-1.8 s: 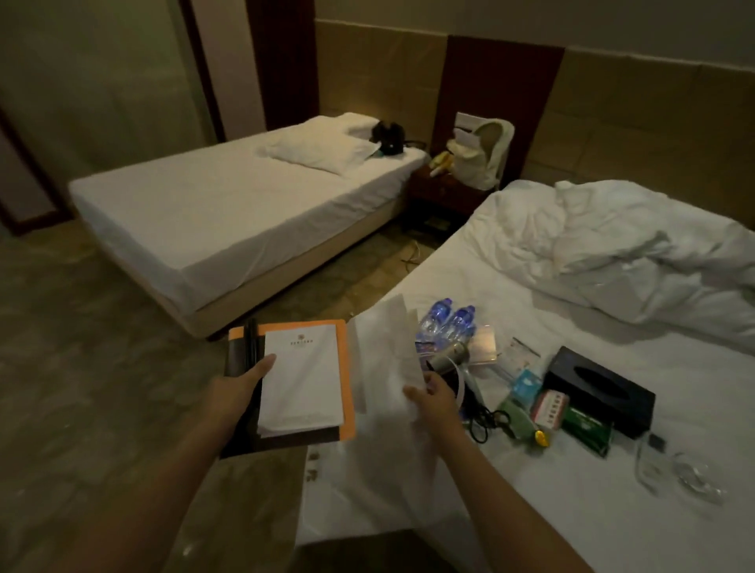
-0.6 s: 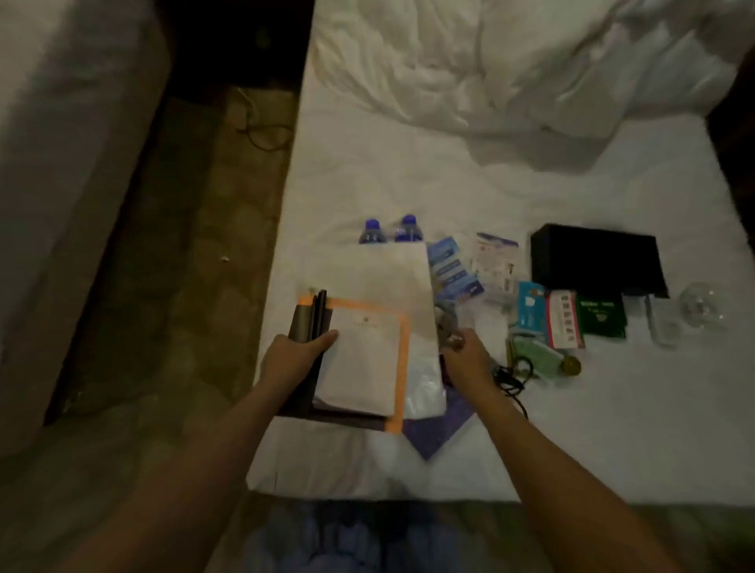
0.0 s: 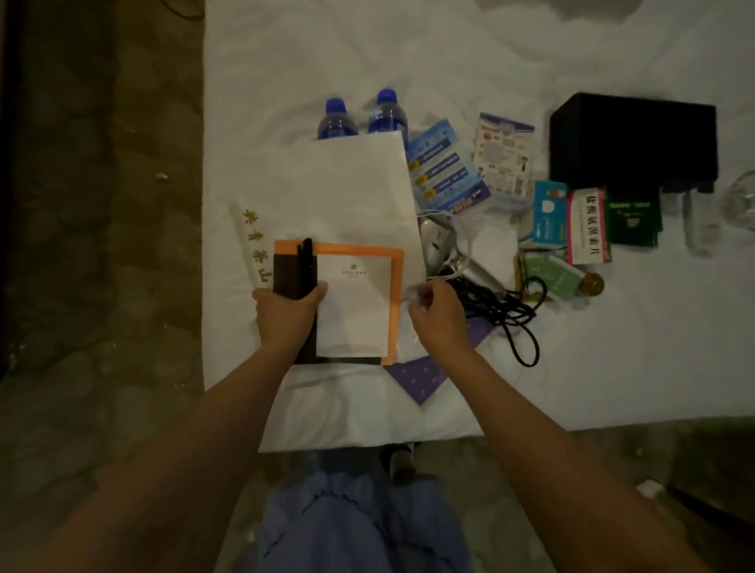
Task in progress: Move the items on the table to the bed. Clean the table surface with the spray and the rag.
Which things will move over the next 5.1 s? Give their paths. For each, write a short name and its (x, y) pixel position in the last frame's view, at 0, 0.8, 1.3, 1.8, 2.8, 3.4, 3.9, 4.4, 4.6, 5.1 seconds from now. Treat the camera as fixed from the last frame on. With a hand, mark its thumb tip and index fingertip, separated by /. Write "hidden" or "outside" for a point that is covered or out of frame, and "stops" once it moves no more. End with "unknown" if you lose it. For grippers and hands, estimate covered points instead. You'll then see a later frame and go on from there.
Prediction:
notepad on orange and black folder with pens: (340, 302) (345, 353) outside hidden hidden hidden hidden hidden hidden hidden
left hand: (323, 280)/(276, 292) (351, 347)/(323, 287) outside outside outside outside outside outside outside unknown
right hand: (412, 301)/(416, 292) (483, 367)/(491, 349) outside outside outside outside outside outside outside unknown

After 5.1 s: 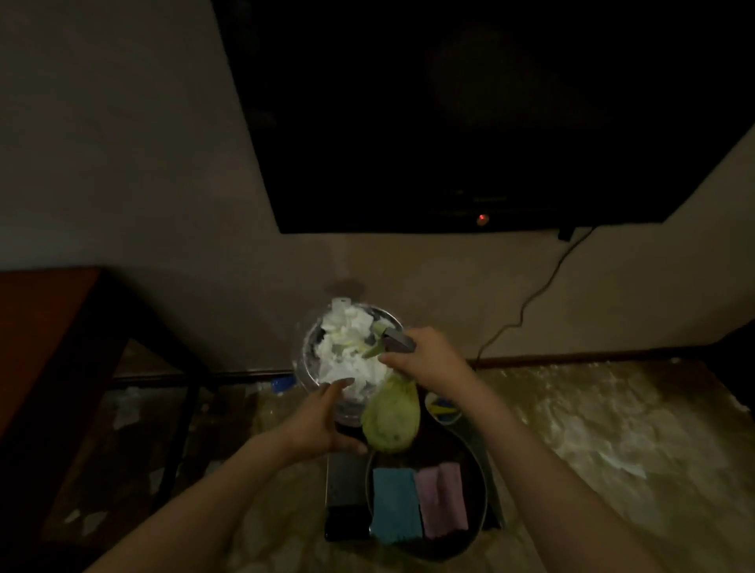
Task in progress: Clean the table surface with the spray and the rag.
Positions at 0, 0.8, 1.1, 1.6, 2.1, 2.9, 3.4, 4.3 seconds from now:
green spray bottle: (392, 399) outside outside outside outside outside outside outside
left hand: (375, 451)/(356, 377) outside outside outside outside outside outside outside

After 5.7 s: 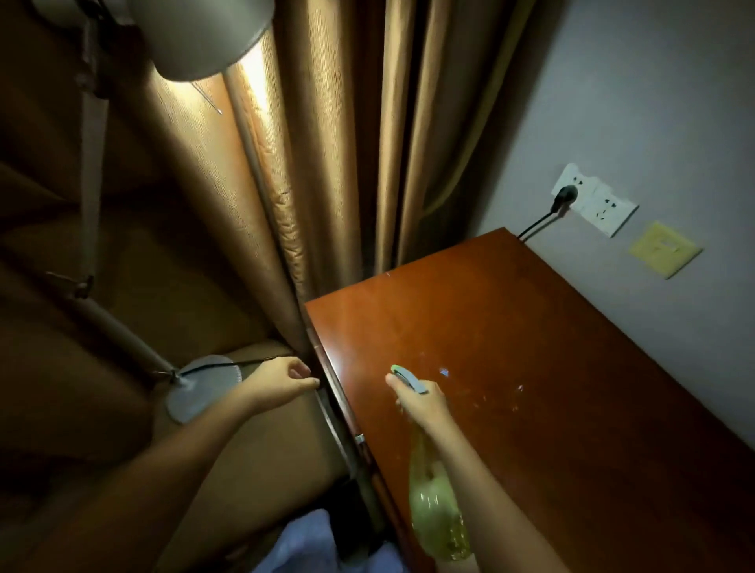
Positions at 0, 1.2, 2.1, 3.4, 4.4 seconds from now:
green spray bottle: (433, 484) (512, 570) (589, 471) outside outside
left hand: (317, 379)/(309, 373) (381, 415)/(371, 404) (485, 385)/(471, 374) (446, 431)/(434, 425) (385, 532)/(371, 528)
right hand: (389, 375)/(397, 399) (513, 429)/(500, 450) (594, 360)/(592, 385) (572, 455)/(574, 472) outside

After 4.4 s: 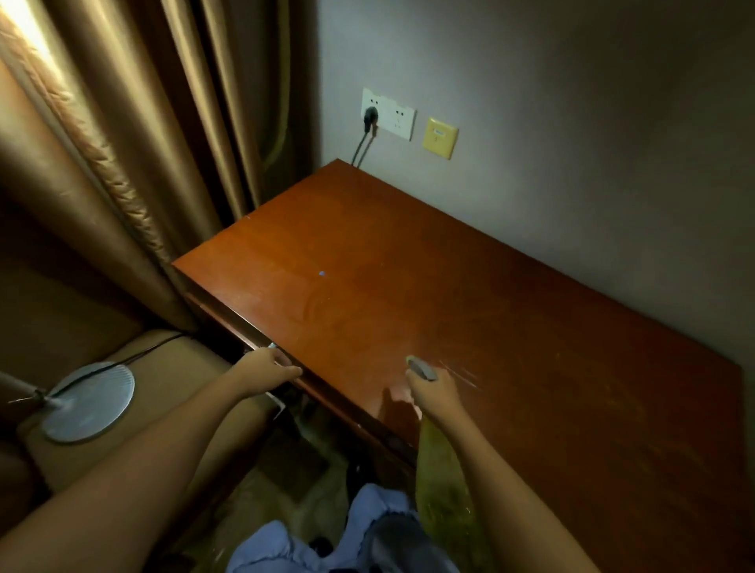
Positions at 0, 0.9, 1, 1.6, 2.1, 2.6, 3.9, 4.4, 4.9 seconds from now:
green spray bottle: (444, 473) (502, 463) (500, 440) (537, 374) (539, 335) (577, 377) outside outside outside
left hand: (301, 367)/(290, 372) (402, 350)/(389, 350) (401, 344)/(389, 345) (435, 317)/(424, 319) (443, 314)/(433, 317) (485, 313)/(471, 313) (467, 469)/(449, 449) (491, 468)/(471, 453) (566, 436)/(545, 422)
right hand: (408, 377)/(408, 383) (485, 367)/(487, 379) (488, 355)/(488, 361) (522, 299)/(521, 309) (540, 270)/(536, 271) (566, 293)/(561, 304) (562, 497)/(573, 541) (596, 544)/outside (664, 474)/(667, 510)

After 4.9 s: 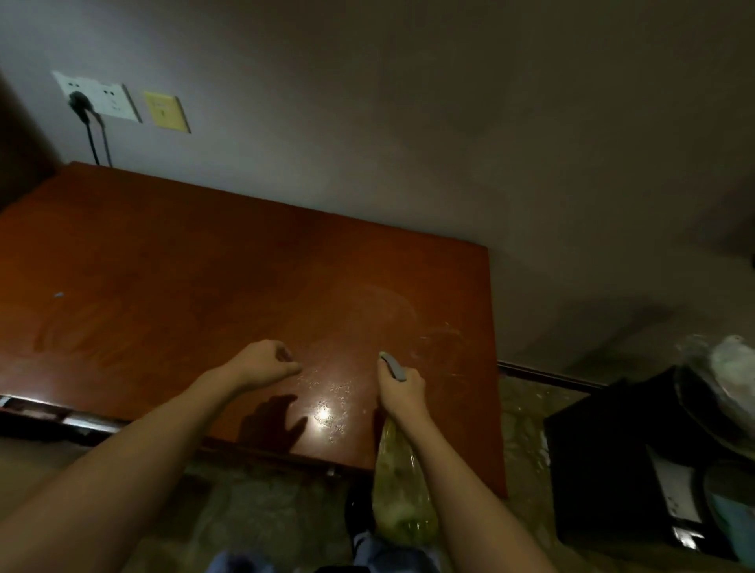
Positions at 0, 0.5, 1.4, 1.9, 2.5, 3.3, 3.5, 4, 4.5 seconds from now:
green spray bottle: (400, 473) (439, 382) (466, 349) (470, 442) outside outside (545, 507) (543, 380) (549, 367)
left hand: (302, 360)/(291, 356) (328, 322)/(317, 322) (348, 307)/(337, 306) (355, 349)/(340, 342) (320, 430)/(306, 419) (411, 394)/(398, 384) (428, 365)/(415, 358) (427, 333)/(414, 333) (407, 321)/(393, 309)
right hand: (380, 358)/(379, 386) (409, 294)/(413, 315) (448, 263)/(446, 279) (444, 338)/(444, 362) (437, 438)/(442, 476) (526, 456)/(518, 484) (527, 393)/(526, 416) (521, 298)/(516, 314) (529, 280)/(534, 300)

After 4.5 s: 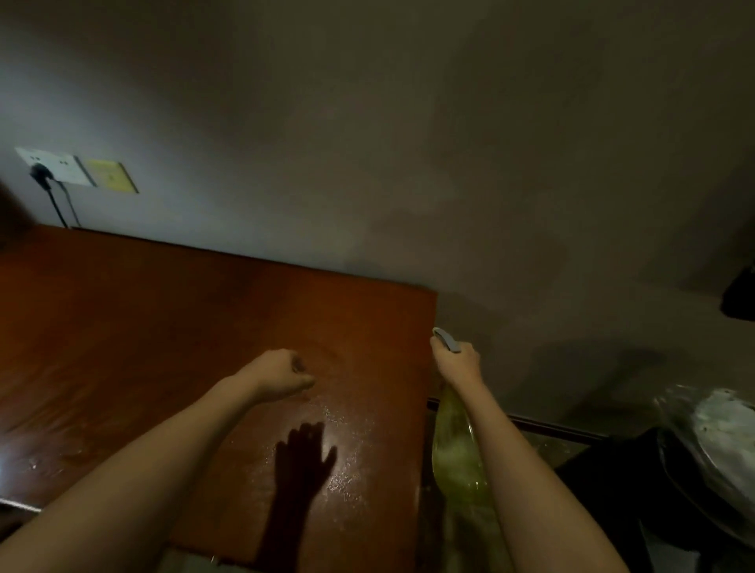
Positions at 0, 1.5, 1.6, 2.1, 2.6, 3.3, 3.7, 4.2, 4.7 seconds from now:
green spray bottle: (457, 437) outside outside outside outside outside stops
left hand: (316, 381)/(308, 365) outside outside outside outside outside outside outside outside
right hand: (434, 335)/(435, 359) outside outside outside outside outside outside outside outside

